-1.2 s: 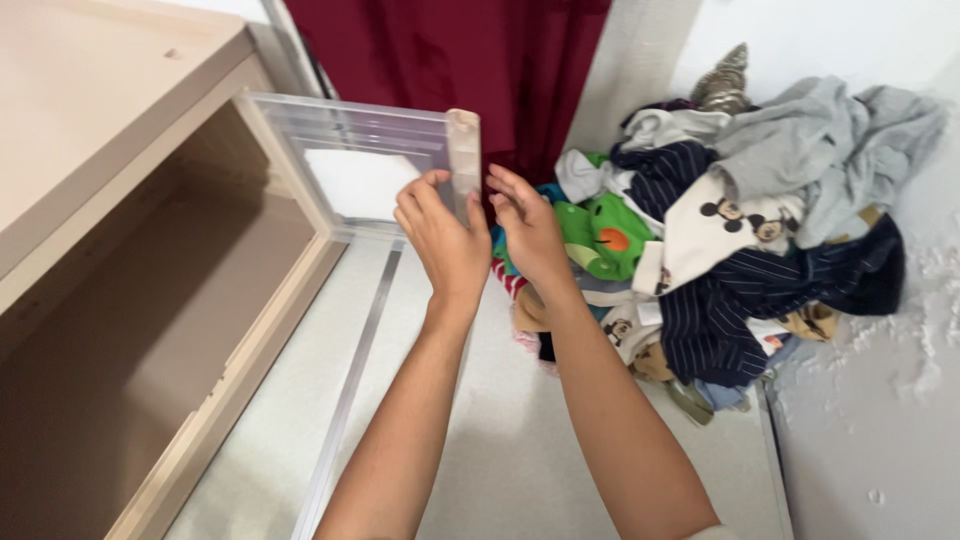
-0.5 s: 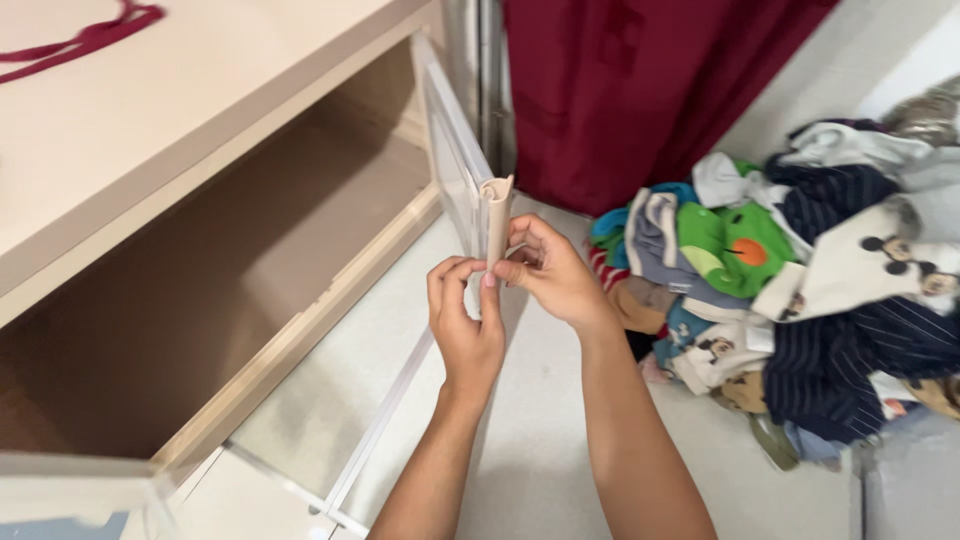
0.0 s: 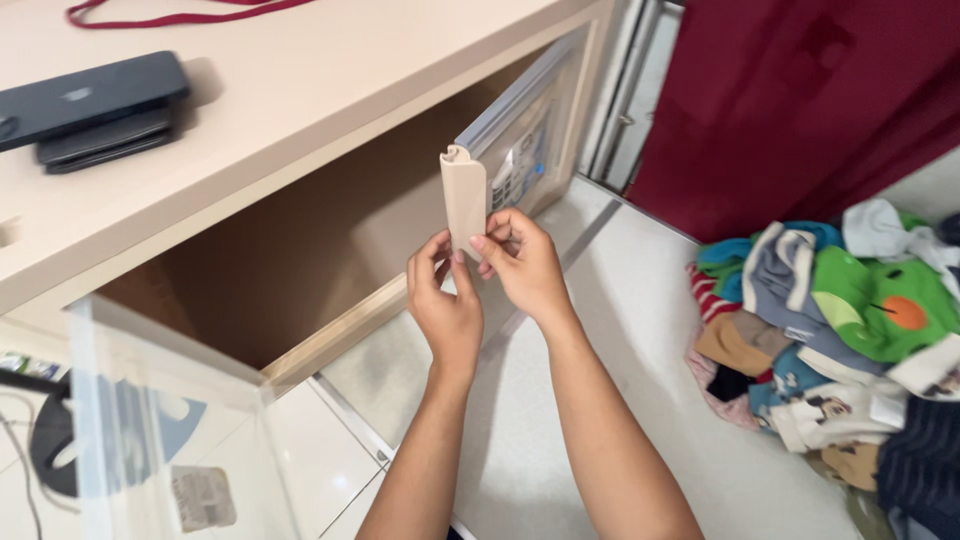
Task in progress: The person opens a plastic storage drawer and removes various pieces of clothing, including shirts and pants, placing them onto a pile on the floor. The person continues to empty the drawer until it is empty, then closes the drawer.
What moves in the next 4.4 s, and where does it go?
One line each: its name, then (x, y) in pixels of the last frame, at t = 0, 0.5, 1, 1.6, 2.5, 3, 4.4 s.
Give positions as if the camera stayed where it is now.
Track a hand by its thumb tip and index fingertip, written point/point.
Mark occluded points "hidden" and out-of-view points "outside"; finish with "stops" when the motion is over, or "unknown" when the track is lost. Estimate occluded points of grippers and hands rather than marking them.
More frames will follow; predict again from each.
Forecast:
clear cabinet door with blue and white label: (514, 150) (497, 148) (493, 143) (497, 153) stops
clear cabinet door with small white sticker: (180, 442) (180, 442) (180, 442) (180, 442) (247, 411) (261, 335) (248, 267)
left hand: (457, 253)/(446, 232) (418, 234)/(400, 202) (416, 227)/(402, 212) (400, 270)/(389, 242) outside (429, 336)/(407, 326) (375, 223)/(368, 219)
right hand: (475, 239)/(482, 234) (426, 212)/(435, 207) (428, 205)/(435, 199) (432, 233)/(436, 232) (320, 412)/(315, 416) (457, 321)/(447, 311) (395, 240)/(408, 228)

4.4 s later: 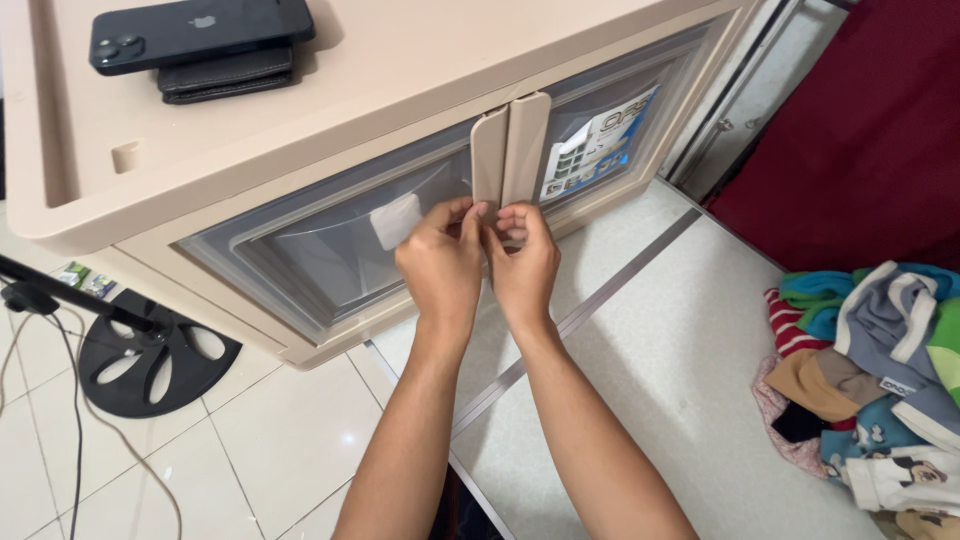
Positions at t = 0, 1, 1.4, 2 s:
clear cabinet door with small white sticker: (360, 233) (549, 285) hidden hidden
left hand: (474, 204)/(467, 198) outside outside outside
right hand: (485, 224)/(501, 213) outside outside outside

